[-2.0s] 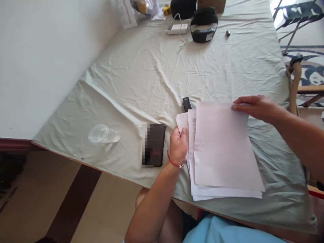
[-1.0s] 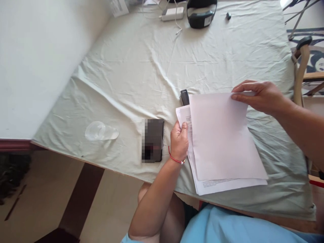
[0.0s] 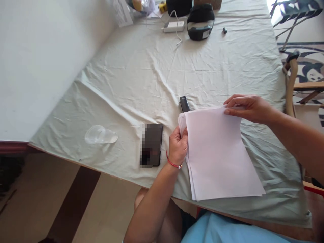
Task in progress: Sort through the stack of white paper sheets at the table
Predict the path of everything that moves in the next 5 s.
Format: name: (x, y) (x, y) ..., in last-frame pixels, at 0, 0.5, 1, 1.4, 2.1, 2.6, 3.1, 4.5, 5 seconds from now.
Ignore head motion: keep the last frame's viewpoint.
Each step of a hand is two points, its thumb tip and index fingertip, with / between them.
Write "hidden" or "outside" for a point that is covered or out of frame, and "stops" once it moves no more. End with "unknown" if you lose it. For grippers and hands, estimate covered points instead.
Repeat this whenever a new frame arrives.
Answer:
stack of white paper sheets: (219, 154) (220, 153) (220, 152) (219, 152) (218, 151) (219, 149) (219, 150) (219, 147) (219, 147)
left hand: (188, 127)/(190, 126) (187, 130)/(188, 127) (187, 128)/(177, 125) (179, 127)/(175, 120) (182, 125)/(179, 127) (178, 128)/(180, 127) (185, 126)/(185, 129) (179, 125)/(174, 119) (183, 125)/(186, 123)
right hand: (224, 112)/(227, 112) (225, 111)/(224, 106) (224, 110)/(226, 109) (226, 111)/(227, 110) (226, 109)/(227, 107) (229, 107)/(230, 104) (228, 107)/(229, 105) (231, 103)/(233, 101) (231, 102)/(232, 100)

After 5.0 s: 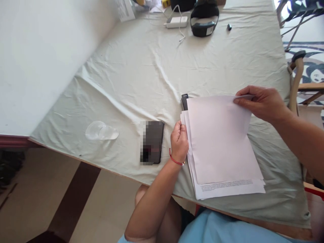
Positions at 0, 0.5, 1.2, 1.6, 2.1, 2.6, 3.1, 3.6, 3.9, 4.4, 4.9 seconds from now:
stack of white paper sheets: (221, 146) (222, 142) (219, 148) (221, 149) (223, 150) (224, 150) (222, 154) (223, 153) (222, 155) stops
right hand: (234, 101)/(236, 99) (237, 98)/(238, 96) (229, 108)/(231, 108) (228, 108)/(230, 108) (229, 107)/(228, 107) (228, 106)/(223, 101) (225, 112)/(222, 110) (227, 111)/(226, 113) (225, 113)/(223, 112) (227, 111)/(224, 112) (227, 111)/(224, 112)

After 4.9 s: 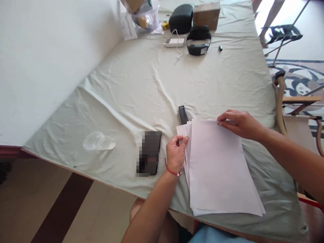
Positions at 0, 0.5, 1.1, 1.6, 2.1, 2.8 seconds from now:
left hand: (190, 136)/(185, 139) (185, 137)/(180, 132) (185, 138)/(187, 139) (185, 138)/(185, 140) (186, 137)/(186, 136) (187, 137)/(183, 129)

